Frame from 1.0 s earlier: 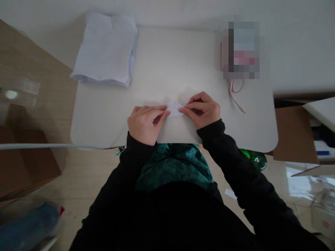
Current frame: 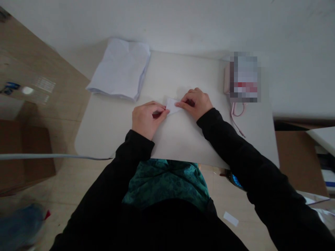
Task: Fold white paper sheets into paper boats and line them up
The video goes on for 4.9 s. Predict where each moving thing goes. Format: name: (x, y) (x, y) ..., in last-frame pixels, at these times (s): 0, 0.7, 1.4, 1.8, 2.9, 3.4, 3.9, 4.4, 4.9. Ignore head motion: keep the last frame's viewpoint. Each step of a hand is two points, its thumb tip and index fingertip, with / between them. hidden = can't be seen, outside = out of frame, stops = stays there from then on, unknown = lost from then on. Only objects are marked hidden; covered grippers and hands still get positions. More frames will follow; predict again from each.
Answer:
left hand: (168, 110)/(168, 114) (169, 112)/(166, 117) (166, 112)/(171, 109) (167, 110)/(172, 107) (165, 115)/(172, 110) (157, 116)/(171, 110) (161, 131)/(171, 119) (156, 132)/(166, 126) (167, 132)/(174, 116)

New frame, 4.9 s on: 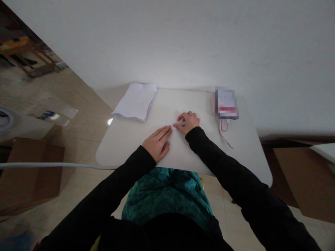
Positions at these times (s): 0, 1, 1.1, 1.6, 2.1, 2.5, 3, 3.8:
folded white paper: (174, 126) (176, 124) (175, 125) (173, 141) (175, 141) (181, 114) (182, 115) (184, 113)
left hand: (168, 144)/(174, 131) (166, 144)/(172, 131) (167, 144)/(172, 131) (172, 164)/(175, 151) (174, 136)/(175, 137) (187, 103)/(183, 109) (185, 108)/(186, 111) (185, 107)/(183, 109)
right hand: (175, 125)/(178, 122) (191, 131)/(186, 124) (185, 134)/(178, 128) (179, 147)/(177, 135) (176, 142)/(174, 141) (180, 110)/(181, 116) (186, 106)/(187, 110) (188, 106)/(192, 114)

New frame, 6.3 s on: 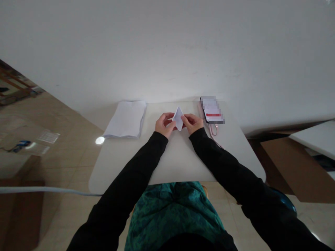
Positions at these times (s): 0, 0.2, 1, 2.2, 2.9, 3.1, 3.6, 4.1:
left hand: (177, 122)/(173, 116) (175, 123)/(174, 116) (179, 120)/(174, 118) (180, 120)/(177, 123) (183, 124)/(178, 126) (184, 127)/(178, 128) (178, 119)/(175, 116) (175, 117)/(173, 117)
right hand: (181, 117)/(181, 118) (181, 117)/(181, 117) (181, 121)/(178, 118) (183, 117)/(183, 119) (180, 118)/(181, 119) (180, 120)/(181, 123) (180, 120)/(181, 122) (177, 122)/(179, 127)

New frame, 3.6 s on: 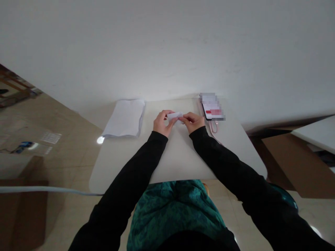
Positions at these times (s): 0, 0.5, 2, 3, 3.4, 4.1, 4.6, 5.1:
folded white paper: (175, 116) (173, 117) (177, 122) stops
left hand: (177, 117)/(174, 114) (174, 115)/(173, 115) (180, 121)/(178, 122) (183, 126)/(181, 125) (183, 129)/(181, 128) (182, 127)/(180, 126) (179, 127)/(178, 126) (179, 127)/(176, 128)
right hand: (179, 118)/(181, 120) (176, 120)/(179, 126) (185, 121)/(182, 118) (184, 122)/(182, 121) stops

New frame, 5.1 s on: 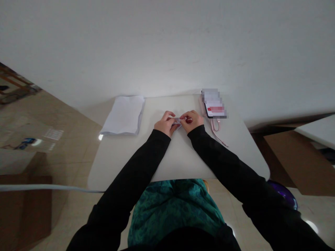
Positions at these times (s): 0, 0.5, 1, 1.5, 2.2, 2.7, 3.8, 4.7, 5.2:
folded white paper: (176, 121) (176, 122) (176, 122) (177, 122) (175, 123) (173, 125) (162, 129) (158, 124) (161, 122)
left hand: (178, 124)/(176, 125) (175, 123)/(176, 126) (179, 124)/(181, 123) (181, 124)/(182, 122) (177, 125)/(175, 126) (173, 126)/(173, 125) (158, 127)/(161, 125) (144, 115)/(163, 112) (152, 116)/(164, 109)
right hand: (183, 119)/(180, 119) (184, 119)/(180, 119) (182, 120)/(179, 120) (182, 121)/(179, 120) (183, 121)/(179, 121) (175, 125)/(174, 123) (163, 125)/(164, 129) (154, 125)/(155, 125) (159, 120)/(161, 124)

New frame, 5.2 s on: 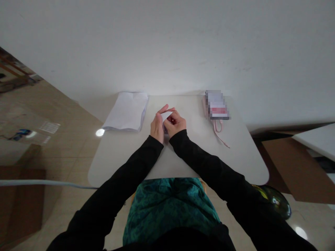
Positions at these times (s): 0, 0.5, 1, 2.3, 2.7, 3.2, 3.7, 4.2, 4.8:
left hand: (158, 113)/(169, 107) (172, 119)/(172, 109) (170, 120)/(173, 111) (164, 113)/(167, 123) (167, 113)/(165, 121) (166, 114)/(164, 125) (166, 114)/(163, 126) (165, 118)/(166, 124) (167, 115)/(168, 126)
right hand: (164, 118)/(166, 121) (171, 119)/(170, 117) (169, 116)/(170, 119) (165, 113)/(169, 122) (168, 113)/(174, 122) (168, 114)/(174, 125) (164, 118)/(164, 123) (164, 120)/(167, 124) (167, 120)/(166, 121)

